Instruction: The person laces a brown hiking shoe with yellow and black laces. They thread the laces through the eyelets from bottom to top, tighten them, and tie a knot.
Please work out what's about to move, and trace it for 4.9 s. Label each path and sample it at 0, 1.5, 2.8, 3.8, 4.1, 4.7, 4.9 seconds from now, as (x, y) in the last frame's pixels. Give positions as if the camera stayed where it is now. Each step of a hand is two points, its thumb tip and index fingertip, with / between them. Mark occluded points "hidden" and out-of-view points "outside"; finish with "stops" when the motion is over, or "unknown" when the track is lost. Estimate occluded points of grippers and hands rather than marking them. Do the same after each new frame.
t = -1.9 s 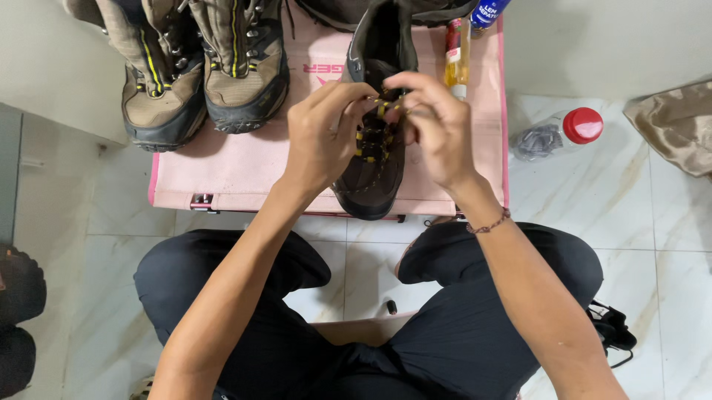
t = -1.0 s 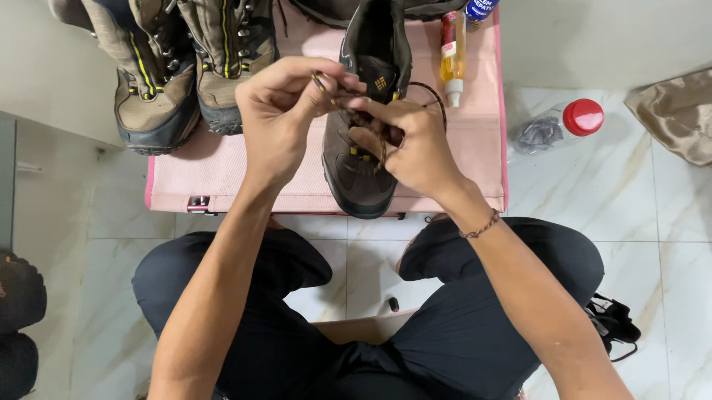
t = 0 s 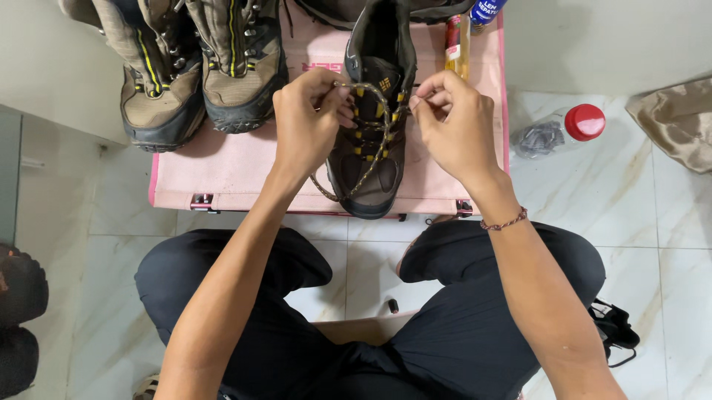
yellow and black shoelace: (378, 124) (380, 124) (370, 124) (378, 108) (381, 110) (386, 122) (388, 126)
left hand: (343, 89)/(351, 92) (346, 92)/(339, 88) (342, 107)/(353, 103) (274, 66)/(277, 49) (332, 79)/(333, 97) (355, 99)/(380, 110) (370, 92)/(390, 112)
right hand: (415, 101)/(420, 103) (398, 101)/(405, 115) (362, 142)/(373, 150) (471, 67)/(469, 102) (441, 70)/(438, 98) (417, 100)/(411, 116) (385, 150)/(382, 158)

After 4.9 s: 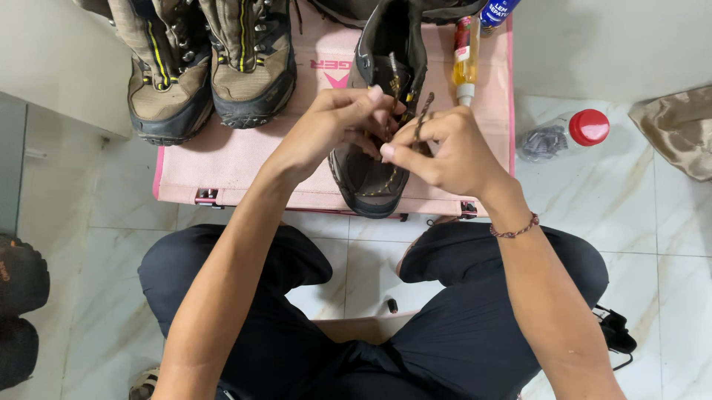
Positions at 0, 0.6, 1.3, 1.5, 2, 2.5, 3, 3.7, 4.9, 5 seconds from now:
yellow and black shoelace: (396, 124) (405, 116) (394, 119) (393, 119) (402, 115) (407, 116) (408, 115) stops
left hand: (380, 90)/(399, 110) (366, 77)/(377, 103) (381, 93)/(384, 103) (380, 99)/(393, 100) (396, 101)/(396, 103) (400, 107)/(399, 117) (403, 105)/(400, 118) (410, 104)/(408, 113) (414, 99)/(407, 91) (407, 101)/(405, 93)
right hand: (392, 149)/(390, 157) (449, 101)/(446, 104) (425, 96)/(425, 74) (417, 103)/(407, 88) (415, 98)/(411, 93) (431, 99)/(411, 93) (421, 99)/(415, 94) (421, 102)/(417, 96) (424, 97)/(419, 93) (424, 95)/(421, 96)

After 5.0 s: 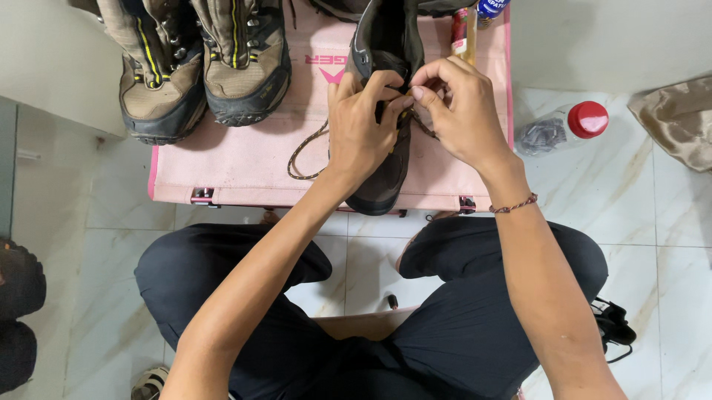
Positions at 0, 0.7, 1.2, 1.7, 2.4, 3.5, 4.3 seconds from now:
yellow and black shoelace: (407, 107) (408, 106) (404, 100) (387, 97) (380, 104) (393, 108) (379, 91)
left hand: (402, 95)/(399, 86) (403, 97)/(404, 96) (400, 92)/(412, 86) (380, 47)/(386, 40) (385, 58)/(395, 51) (380, 102)/(376, 96) (294, 18)/(339, 50)
right hand: (418, 89)/(415, 89) (415, 85)/(414, 91) (417, 77)/(418, 81) (414, 74)/(409, 71) (397, 95)/(401, 72) (437, 66)/(438, 54) (404, 89)/(402, 77)

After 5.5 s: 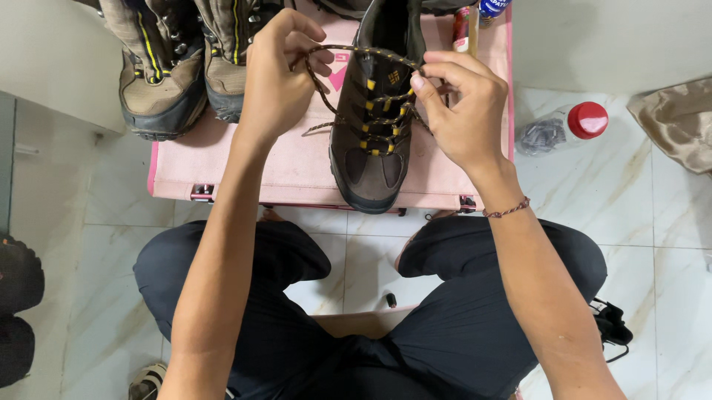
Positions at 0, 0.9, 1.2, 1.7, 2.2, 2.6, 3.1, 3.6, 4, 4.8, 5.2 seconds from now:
yellow and black shoelace: (383, 98) (389, 106) (392, 109) (394, 111) (398, 104) (398, 107) (396, 101) (395, 100) (393, 105) (397, 102) (383, 114)
left hand: (305, 63)/(318, 43) (366, 87)/(376, 84) (382, 95)/(385, 93) (375, 103)/(379, 113) (396, 107)/(391, 108) (399, 99)/(362, 115) (387, 109)/(375, 124) (380, 109)/(367, 129) (372, 144)/(362, 153) (386, 128)/(387, 135) (315, 170)/(319, 172)
right hand: (416, 75)/(419, 78) (410, 99)/(427, 95) (416, 103)/(423, 87) (407, 92)/(401, 77) (404, 86)/(400, 92) (413, 79)/(398, 86) (418, 78)/(399, 79) (417, 75)/(401, 81) (412, 74)/(401, 82) (412, 80)/(401, 87) (406, 83)/(400, 88)

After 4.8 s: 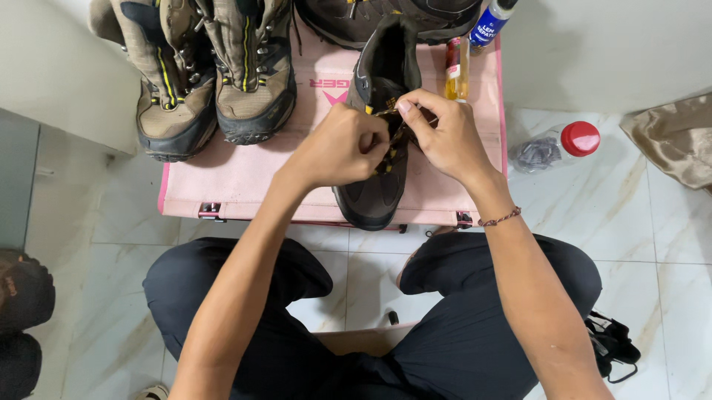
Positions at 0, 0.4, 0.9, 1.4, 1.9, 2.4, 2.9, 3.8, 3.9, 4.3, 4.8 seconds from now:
yellow and black shoelace: (393, 124) (380, 135) (393, 118) (385, 133) (391, 129) (391, 136) (386, 139) (378, 141) (377, 142) (377, 142) (386, 137)
left hand: (382, 149)/(383, 155) (316, 189)/(320, 190) (393, 139)/(392, 130) (356, 161)/(340, 160) (381, 136)/(376, 132) (375, 124)/(370, 117) (371, 127)/(364, 127) (366, 118)/(361, 123) (360, 126)/(359, 126) (360, 128)/(362, 128) (369, 124)/(375, 129)
right hand: (406, 104)/(396, 111) (400, 107)/(395, 112) (399, 102)/(395, 105) (402, 102)/(397, 110) (403, 106)/(394, 108) (407, 112)/(412, 113) (392, 137)/(393, 133) (383, 126)/(390, 131) (384, 127)/(390, 134) (386, 127)/(391, 131) (404, 124)/(399, 123)

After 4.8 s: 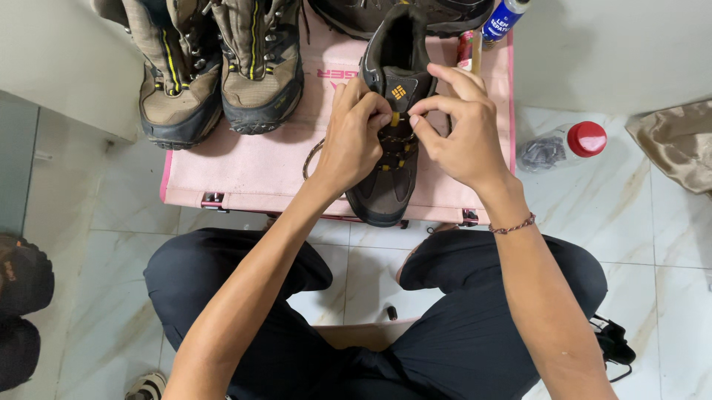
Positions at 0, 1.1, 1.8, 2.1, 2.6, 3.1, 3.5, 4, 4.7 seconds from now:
yellow and black shoelace: (396, 129) (409, 115) (397, 124) (401, 123) (405, 118) (418, 112) (410, 122) (410, 117) (414, 118)
left hand: (378, 115)/(385, 120) (358, 106)/(373, 77) (355, 74)/(340, 42) (338, 80)/(353, 53) (338, 78)/(352, 58) (367, 100)/(354, 109) (373, 108)/(372, 99) (373, 109)/(384, 111) (385, 110)/(393, 106)
right hand: (415, 115)/(410, 114) (547, 66)/(554, 66) (432, 135)/(442, 142) (457, 98)/(464, 114) (502, 82)/(503, 122) (658, 31)/(623, 31) (512, 67)/(490, 75) (495, 63)/(486, 83) (502, 57)/(493, 75)

